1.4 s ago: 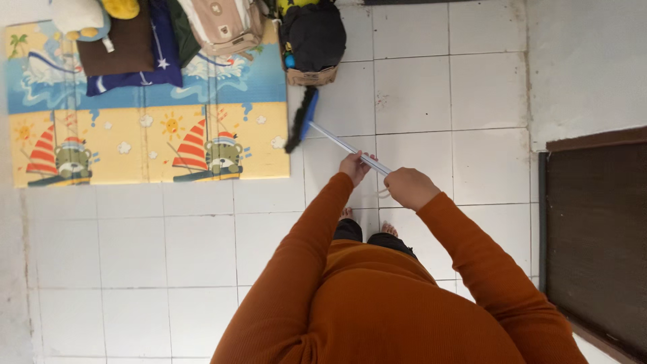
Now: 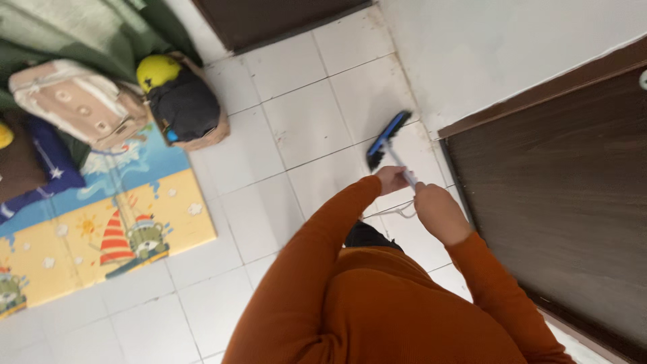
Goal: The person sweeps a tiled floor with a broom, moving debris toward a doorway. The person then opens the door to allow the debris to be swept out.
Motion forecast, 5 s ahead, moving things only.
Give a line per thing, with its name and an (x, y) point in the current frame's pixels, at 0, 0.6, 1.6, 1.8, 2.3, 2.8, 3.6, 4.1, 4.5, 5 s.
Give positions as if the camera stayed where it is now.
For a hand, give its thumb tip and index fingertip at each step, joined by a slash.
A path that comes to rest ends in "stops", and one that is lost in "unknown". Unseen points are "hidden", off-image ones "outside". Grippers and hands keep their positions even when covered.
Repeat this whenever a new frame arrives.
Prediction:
blue broom with black bristles: (396, 159) (356, 111) (379, 37) (413, 9) (344, 23) (343, 57) (305, 116) (318, 139) (319, 138) (282, 129)
left hand: (407, 165)/(413, 168) (381, 130)/(387, 134) (400, 57)/(407, 59) (418, 30)/(425, 31) (360, 33)/(364, 33) (366, 78)/(371, 75) (330, 123)/(335, 122) (336, 143)/(339, 145) (333, 144)/(341, 143) (297, 139)/(298, 131)
right hand: (417, 196)/(421, 194) (436, 147)/(421, 130) (465, 51)/(452, 29) (461, 29)/(452, 17) (411, 15)/(397, 5) (421, 48)/(400, 44) (366, 115)/(344, 105) (364, 157)/(355, 146) (369, 168)/(356, 156) (299, 160)/(296, 156)

